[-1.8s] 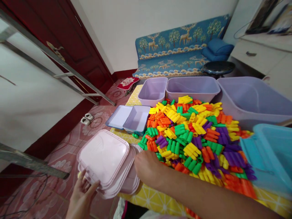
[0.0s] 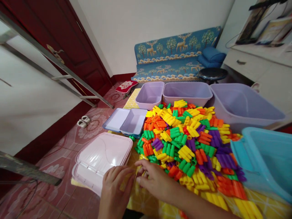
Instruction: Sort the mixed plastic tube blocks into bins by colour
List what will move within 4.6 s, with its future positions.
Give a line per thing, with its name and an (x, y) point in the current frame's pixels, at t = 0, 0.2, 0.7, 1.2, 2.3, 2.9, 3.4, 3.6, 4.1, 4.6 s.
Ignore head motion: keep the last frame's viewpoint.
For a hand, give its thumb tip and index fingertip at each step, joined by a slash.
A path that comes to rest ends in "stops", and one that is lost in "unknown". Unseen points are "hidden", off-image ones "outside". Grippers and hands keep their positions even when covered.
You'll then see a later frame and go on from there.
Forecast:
green tube block: hidden hidden hidden hidden (273, 137) (277, 173) stops
left hand: (133, 176)/(134, 171) (154, 170)/(158, 162) (176, 137)/(180, 127) (170, 133)/(171, 126) (172, 134)/(173, 128) (170, 134)/(171, 124) (187, 110)/(181, 99) (191, 110)/(184, 101) (178, 130)/(177, 119) (174, 131)/(177, 121)
right hand: (139, 180)/(133, 167) (161, 163)/(155, 159) (201, 137)/(197, 134) (188, 134)/(185, 125) (285, 140)/(262, 135) (203, 128)/(204, 122) (193, 128)/(194, 122) (194, 128)/(194, 123) (192, 131)/(192, 122) (190, 133)/(191, 131)

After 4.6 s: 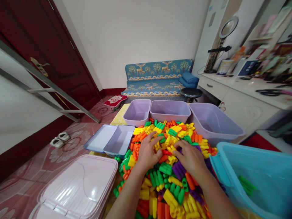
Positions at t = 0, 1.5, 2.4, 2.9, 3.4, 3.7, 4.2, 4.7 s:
yellow tube block: (173, 147) (208, 130) stops
yellow tube block: hidden (164, 141) (165, 144) (210, 124) hidden hidden hidden hidden
orange tube block: hidden hidden (181, 128) (181, 128) (181, 128) (181, 128) (179, 133) (171, 139)
right hand: (176, 150)/(176, 148) (171, 145)/(165, 137) (166, 145)/(167, 143) (205, 126)/(207, 124) (183, 130)/(182, 121) (182, 131)/(182, 124) (180, 135)/(179, 132) (172, 137)/(172, 133)

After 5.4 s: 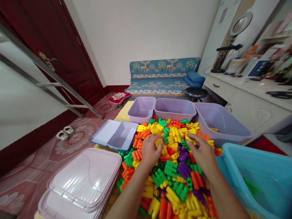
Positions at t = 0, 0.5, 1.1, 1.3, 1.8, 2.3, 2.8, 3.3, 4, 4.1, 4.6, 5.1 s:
purple tube block: (182, 150) (183, 151) (171, 150) (158, 134) hidden hidden hidden hidden hidden hidden hidden hidden
purple tube block: hidden hidden hidden hidden (181, 157) (181, 157) (180, 155) (174, 152) hidden hidden hidden hidden
red tube block: (171, 151) (171, 151) (171, 151) (171, 151) (171, 151) (171, 151) (171, 151) (171, 151) (171, 151) (171, 151) (170, 157) (164, 157)
left hand: (162, 142)/(163, 138) (165, 146)/(167, 140) (175, 155)/(176, 143) (161, 135)/(160, 127) (158, 138)/(161, 132) (171, 159)/(174, 148) (170, 160)/(173, 147) (170, 155)/(170, 151) (159, 158)/(162, 157) (159, 160)/(163, 159) (164, 160)/(166, 155) (164, 157)/(166, 151)
right hand: (188, 140)/(186, 135) (188, 155)/(180, 143) (174, 148)/(172, 147) (175, 150)/(173, 150) (185, 151)/(183, 148) (178, 158)/(176, 149) (174, 155)/(174, 153) (175, 148)/(174, 145) (182, 154)/(179, 152) (181, 156)/(178, 153) (177, 155)/(176, 154) (169, 155)/(167, 154)

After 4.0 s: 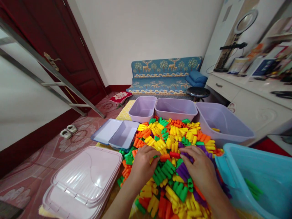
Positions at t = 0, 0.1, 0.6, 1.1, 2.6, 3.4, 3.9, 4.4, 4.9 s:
red tube block: (175, 155) (175, 155) (170, 156) (163, 156) (121, 143) stops
yellow tube block: hidden hidden hidden (160, 145) (166, 145) (197, 133) hidden hidden hidden
left hand: (159, 157)/(162, 157) (160, 160)/(163, 158) (164, 159)/(166, 155) (164, 156)/(166, 150) (161, 142)/(163, 139) (167, 149)/(168, 142) (165, 149)/(168, 142) (162, 148)/(161, 139) (163, 151)/(163, 139)
right hand: (182, 154)/(179, 151) (181, 155)/(178, 152) (177, 154)/(177, 153) (169, 154)/(167, 153) (174, 150)/(173, 143) (199, 137)/(201, 138) (215, 129)/(217, 126) (180, 140)/(180, 130) (173, 151)/(164, 137)

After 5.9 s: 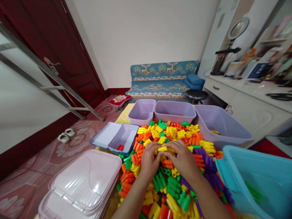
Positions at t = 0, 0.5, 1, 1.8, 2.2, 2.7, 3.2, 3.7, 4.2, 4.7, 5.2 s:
yellow tube block: (166, 149) (177, 143) (215, 125) hidden hidden hidden hidden hidden hidden hidden hidden
yellow tube block: hidden hidden hidden (190, 130) (190, 131) (196, 124) (221, 132) stops
green tube block: hidden hidden hidden hidden hidden (179, 150) (180, 149) (187, 142) (212, 157) (246, 179) (246, 179)
right hand: (166, 151)/(164, 148) (180, 144)/(181, 141) (210, 131)/(213, 130) (190, 134)/(191, 126) (189, 134)/(190, 128) (200, 125)/(200, 123) (180, 150)/(181, 147) (192, 143)/(192, 142) (260, 159)/(246, 154) (175, 132)/(178, 124) (163, 141)/(165, 142)

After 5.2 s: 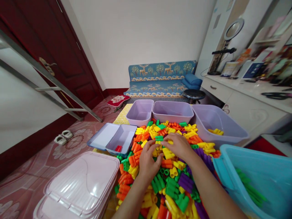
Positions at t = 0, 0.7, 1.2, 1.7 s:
left hand: (160, 154)/(161, 146) (151, 142)/(154, 140) (161, 149)/(162, 147) (171, 161)/(165, 149)
right hand: (161, 142)/(163, 142) (165, 145)/(164, 141) (168, 143)/(168, 143) (182, 133)/(181, 131)

